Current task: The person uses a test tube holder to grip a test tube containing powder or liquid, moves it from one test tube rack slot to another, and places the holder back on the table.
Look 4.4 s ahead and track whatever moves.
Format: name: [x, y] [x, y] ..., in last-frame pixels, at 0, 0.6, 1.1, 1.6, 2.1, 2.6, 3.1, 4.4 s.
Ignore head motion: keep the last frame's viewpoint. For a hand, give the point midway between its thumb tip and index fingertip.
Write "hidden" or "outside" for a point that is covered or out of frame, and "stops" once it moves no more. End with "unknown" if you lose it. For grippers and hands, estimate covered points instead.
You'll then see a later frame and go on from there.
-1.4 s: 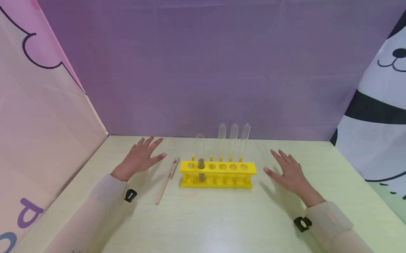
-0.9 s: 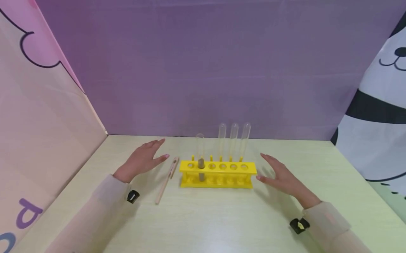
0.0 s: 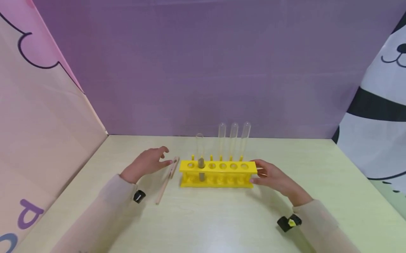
wooden test tube holder clamp: [169, 177] [169, 177] [169, 177] [169, 176] [169, 176] [170, 174] [171, 165] [171, 138]
left hand: [171, 158] [172, 169] [172, 173] [172, 178] [172, 177] [171, 176] [170, 170] [170, 144]

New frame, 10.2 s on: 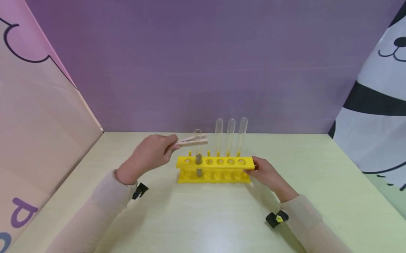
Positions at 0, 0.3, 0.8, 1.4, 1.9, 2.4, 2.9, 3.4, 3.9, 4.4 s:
wooden test tube holder clamp: [183, 143] [183, 144] [184, 148] [183, 150] [184, 154] [184, 157] stops
left hand: [177, 149] [178, 151] [178, 154] [178, 157] [179, 161] [179, 163] stops

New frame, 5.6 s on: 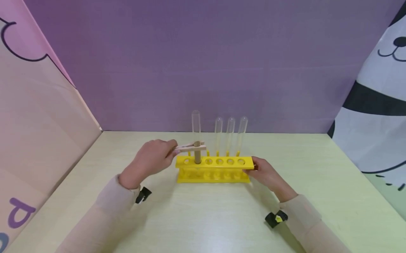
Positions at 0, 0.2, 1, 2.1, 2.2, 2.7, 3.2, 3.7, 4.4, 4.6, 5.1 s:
wooden test tube holder clamp: [182, 148] [182, 146] [184, 141] [192, 145] [192, 146] [193, 150] [194, 156] stops
glass test tube with brown powder: [197, 138] [197, 137] [199, 131] [207, 136] [207, 137] [207, 142] [209, 149] stops
left hand: [178, 154] [177, 151] [179, 146] [188, 150] [188, 151] [189, 156] [190, 161] stops

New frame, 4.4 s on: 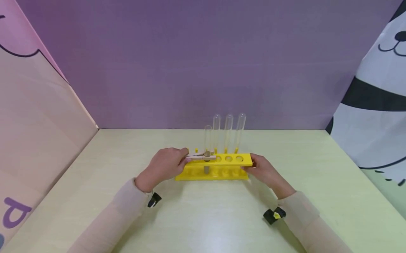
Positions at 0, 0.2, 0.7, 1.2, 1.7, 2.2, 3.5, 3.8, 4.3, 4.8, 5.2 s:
wooden test tube holder clamp: [193, 156] [193, 156] [193, 156] [193, 156] [193, 156] [192, 153] [193, 142] [193, 140] [192, 136] [192, 132] [193, 130]
left hand: [188, 162] [188, 162] [188, 162] [188, 162] [188, 161] [186, 159] [186, 147] [185, 145] [185, 141] [185, 138] [185, 136]

